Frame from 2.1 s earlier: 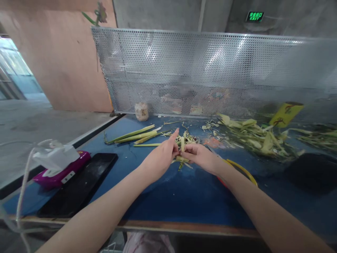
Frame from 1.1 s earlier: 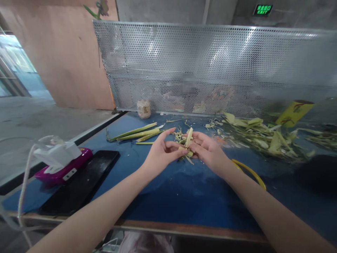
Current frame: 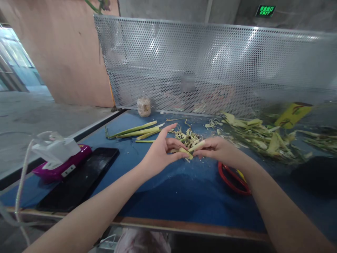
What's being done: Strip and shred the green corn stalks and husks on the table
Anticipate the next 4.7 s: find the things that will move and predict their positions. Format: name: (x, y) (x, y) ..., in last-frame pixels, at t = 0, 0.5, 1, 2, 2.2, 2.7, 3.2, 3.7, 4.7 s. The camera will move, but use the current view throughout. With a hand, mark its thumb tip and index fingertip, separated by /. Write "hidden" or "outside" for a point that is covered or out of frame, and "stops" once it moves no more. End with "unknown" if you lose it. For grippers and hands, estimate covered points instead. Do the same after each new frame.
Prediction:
small pale green corn husk piece: (190, 153) (192, 165) (187, 156) (186, 142) (186, 144) (184, 147) (186, 157) (186, 178) (190, 162)
left hand: (188, 155)/(177, 125) (194, 171)/(192, 132) (188, 158)/(184, 131) (184, 146)/(174, 131) (185, 147)/(175, 129) (183, 143)/(175, 129) (180, 156)/(190, 141) (181, 177)/(186, 153) (185, 160)/(183, 132)
right hand: (196, 153)/(193, 156) (197, 155)/(196, 159) (192, 150)/(192, 153) (193, 140)/(192, 144) (191, 141)/(190, 147) (189, 144)/(187, 148) (187, 146)/(183, 150) (182, 165)/(181, 170) (190, 153)/(187, 147)

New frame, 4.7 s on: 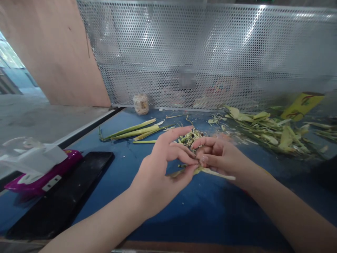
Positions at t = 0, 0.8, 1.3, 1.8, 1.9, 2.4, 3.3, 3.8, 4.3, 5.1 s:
small pale green corn husk piece: (200, 169) (208, 176) (208, 177) (199, 176) (194, 176) (192, 168) (200, 165) (199, 167) (192, 166) (197, 166)
left hand: (194, 168)/(190, 131) (200, 174)/(216, 176) (200, 172)/(217, 167) (195, 166)/(194, 125) (193, 165)/(192, 127) (191, 161)/(184, 132) (189, 160)/(158, 102) (192, 161)/(175, 115) (190, 148)/(179, 134) (195, 165)/(190, 139)
right hand: (199, 158)/(194, 149) (204, 162)/(191, 149) (207, 162)/(191, 147) (200, 171)/(193, 151) (196, 168)/(193, 156) (198, 161)/(195, 162) (201, 159)/(203, 163) (198, 161)/(199, 162) (195, 160)/(192, 162) (196, 158)/(194, 162)

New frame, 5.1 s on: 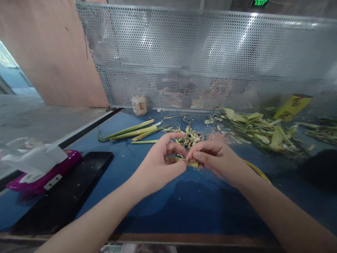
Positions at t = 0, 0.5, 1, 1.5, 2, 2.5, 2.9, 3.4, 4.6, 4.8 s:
small pale green corn husk piece: (192, 163) (189, 167) (191, 166) (188, 162) (187, 159) (191, 155) (192, 158) (193, 166) (196, 153) (194, 153)
left hand: (190, 162)/(186, 138) (188, 161)/(187, 137) (189, 161)/(184, 135) (187, 159)/(178, 128) (183, 159)/(178, 131) (187, 160)/(195, 152) (192, 166)/(195, 154) (192, 156)/(169, 116) (183, 158)/(186, 135) (185, 162)/(188, 135)
right hand: (191, 155)/(189, 159) (198, 156)/(191, 159) (197, 154)/(192, 158) (200, 155)/(191, 156) (201, 160)/(192, 161) (197, 157)/(197, 163) (201, 157)/(200, 160) (201, 156)/(200, 161) (197, 142)/(197, 144) (195, 143)/(196, 146)

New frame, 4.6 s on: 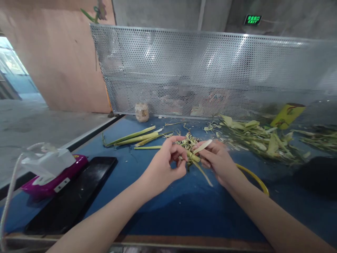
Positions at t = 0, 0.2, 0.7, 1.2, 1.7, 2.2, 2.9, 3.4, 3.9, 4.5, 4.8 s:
small pale green corn husk piece: (195, 158) (194, 159) (193, 156) (191, 171) (190, 173) (188, 176) (189, 166) (189, 168) (190, 166) (191, 169) (189, 168)
left hand: (184, 163)/(186, 142) (186, 167)/(188, 142) (182, 164)/(183, 139) (180, 163)/(184, 137) (182, 163)/(188, 133) (184, 164)/(183, 130) (188, 156)/(169, 135) (187, 157)/(169, 133) (186, 157)/(166, 131) (190, 158)/(168, 133) (188, 157)/(164, 133)
right hand: (196, 148)/(196, 150) (194, 149)/(195, 152) (198, 145)/(196, 148) (188, 162)/(189, 160) (188, 160)/(189, 162) (188, 166)/(187, 165) (192, 156)/(192, 155) (192, 157)/(191, 155) (193, 154)/(194, 152) (194, 157)/(193, 154) (192, 157)/(192, 157)

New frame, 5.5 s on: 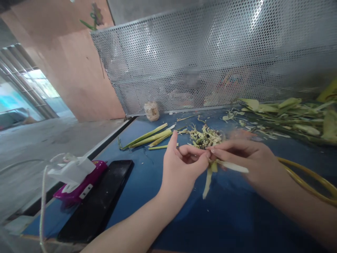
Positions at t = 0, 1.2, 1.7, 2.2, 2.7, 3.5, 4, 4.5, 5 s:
small pale green corn husk piece: (213, 167) (216, 167) (220, 161) (220, 162) (214, 162) (220, 165) (225, 172) (223, 167) (221, 157)
left hand: (212, 152)/(172, 131) (213, 153)/(174, 126) (211, 162)/(188, 122) (213, 163)/(201, 126) (226, 173)/(203, 128) (209, 157)/(197, 124) (214, 162)/(196, 125) (211, 158)/(195, 125) (208, 160)/(194, 124)
right hand: (213, 153)/(213, 153) (216, 152)/(213, 151) (217, 153)/(218, 153) (221, 157)/(221, 153) (222, 157)/(225, 151) (231, 158)/(224, 157) (230, 159)/(221, 155) (229, 151)/(227, 132) (223, 145)/(217, 129)

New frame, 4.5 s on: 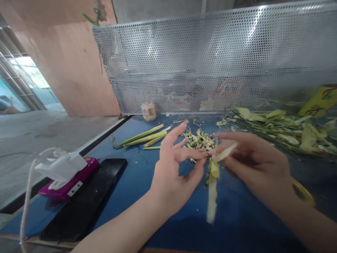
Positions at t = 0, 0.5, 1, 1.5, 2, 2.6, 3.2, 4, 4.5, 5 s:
small pale green corn husk piece: (214, 169) (212, 159) (212, 163) (206, 161) (208, 170) (198, 157) (199, 153) (193, 143) (189, 138) (193, 139)
red and yellow handled scissors: (298, 187) (298, 187) (298, 187) (298, 187) (298, 187) (298, 187) (298, 187) (264, 187) (275, 174) hidden
left hand: (203, 160)/(191, 129) (201, 161)/(190, 128) (203, 164)/(193, 131) (203, 154)/(184, 131) (204, 157)/(187, 139) (193, 149)/(185, 137) (201, 157)/(196, 135) (191, 148)/(187, 136) (185, 143)/(178, 132) (187, 143)/(179, 129)
right hand: (220, 154)/(219, 137) (215, 149)/(210, 134) (216, 147)/(211, 135) (216, 155)/(205, 136) (215, 163)/(198, 141) (195, 163)/(190, 160) (203, 161)/(198, 156) (239, 161)/(240, 154) (270, 173)/(272, 176) unknown

